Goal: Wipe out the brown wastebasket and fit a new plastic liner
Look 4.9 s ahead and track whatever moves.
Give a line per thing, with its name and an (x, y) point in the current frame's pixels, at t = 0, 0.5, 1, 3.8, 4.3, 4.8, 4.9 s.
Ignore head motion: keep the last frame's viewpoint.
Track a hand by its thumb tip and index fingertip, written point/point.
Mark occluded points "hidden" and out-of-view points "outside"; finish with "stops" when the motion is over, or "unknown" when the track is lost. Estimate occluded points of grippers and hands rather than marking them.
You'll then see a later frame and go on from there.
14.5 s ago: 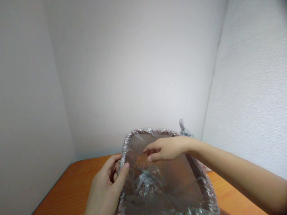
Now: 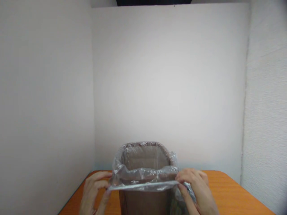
empty clear plastic liner: (145, 171) (143, 154) (144, 161) outside outside outside outside
right hand: (180, 183)/(177, 182) (157, 134)/(158, 136) (153, 144)/(155, 148) unknown

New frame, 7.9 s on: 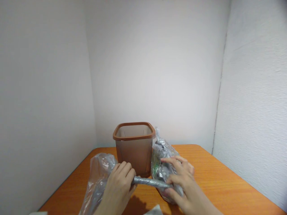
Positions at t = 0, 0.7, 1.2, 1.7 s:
empty clear plastic liner: (139, 180) (141, 179) (147, 195) (149, 182)
left hand: (133, 177)/(134, 182) (131, 181)/(135, 183) (136, 189)/(138, 190) (126, 188)/(134, 187)
right hand: (167, 187)/(168, 190) (174, 175)/(167, 168) (189, 206)/(167, 211) (177, 178)/(173, 177)

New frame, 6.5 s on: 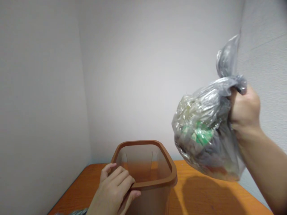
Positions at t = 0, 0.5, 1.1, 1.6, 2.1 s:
brown wastebasket: (144, 181) (149, 192) stops
filled plastic trash bag: hidden (145, 156) (144, 171) (143, 170) (143, 174)
left hand: (136, 188)/(131, 193) (126, 176)/(126, 180) (141, 145)/(138, 148) (127, 155)/(125, 158) (143, 165)/(139, 156)

